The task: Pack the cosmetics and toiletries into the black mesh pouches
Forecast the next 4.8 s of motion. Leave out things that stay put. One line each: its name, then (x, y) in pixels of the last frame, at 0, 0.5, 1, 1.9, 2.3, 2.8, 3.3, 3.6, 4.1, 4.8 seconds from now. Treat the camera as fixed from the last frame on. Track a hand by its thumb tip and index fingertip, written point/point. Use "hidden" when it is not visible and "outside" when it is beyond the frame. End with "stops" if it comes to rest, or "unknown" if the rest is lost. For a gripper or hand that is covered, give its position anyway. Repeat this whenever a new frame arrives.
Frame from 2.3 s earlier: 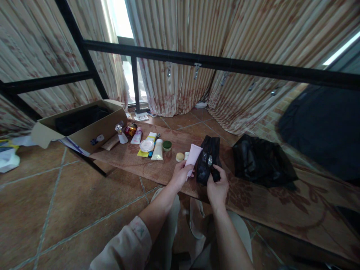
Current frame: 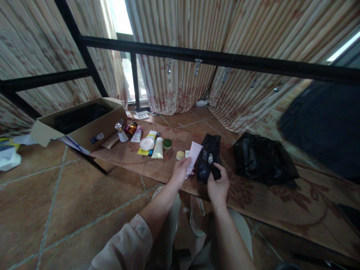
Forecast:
left hand: (192, 158)/(193, 164) (192, 158)/(193, 164) (191, 158)/(193, 163) (188, 158)/(191, 165) (192, 159)/(195, 161) (196, 161)/(196, 159) (198, 164)/(195, 162) (195, 163)/(193, 162) (196, 167)/(193, 161) (194, 164)/(193, 161)

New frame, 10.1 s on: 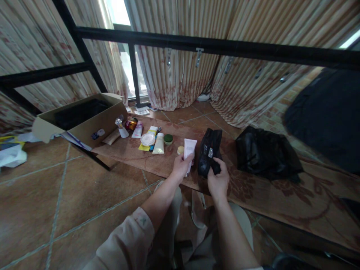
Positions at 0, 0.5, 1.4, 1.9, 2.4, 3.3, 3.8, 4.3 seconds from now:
left hand: (195, 154)/(194, 156) (192, 151)/(193, 156) (186, 150)/(191, 158) (186, 150)/(191, 158) (185, 150)/(191, 158) (187, 151)/(191, 158) (193, 152)/(191, 156) (196, 159)/(192, 155)

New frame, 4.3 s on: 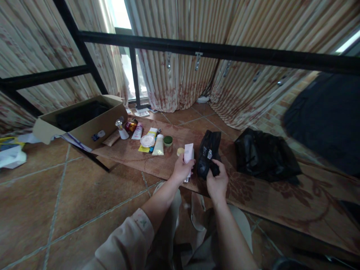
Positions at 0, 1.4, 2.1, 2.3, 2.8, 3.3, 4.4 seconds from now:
pale pink cosmetic tube: (188, 158) (184, 152) (191, 153) (192, 150) (194, 148) (195, 149) (187, 150)
left hand: (195, 161)/(191, 157) (187, 161)/(185, 156) (191, 156)/(192, 158) (194, 158)/(193, 155) (198, 161)/(195, 155) (197, 165)/(195, 157) (192, 155)/(190, 156)
right hand: (209, 169)/(212, 160) (208, 167)/(211, 160) (208, 166)/(225, 158) (208, 166)/(225, 158) (209, 166)/(222, 157) (209, 165)/(220, 157) (209, 166)/(218, 157)

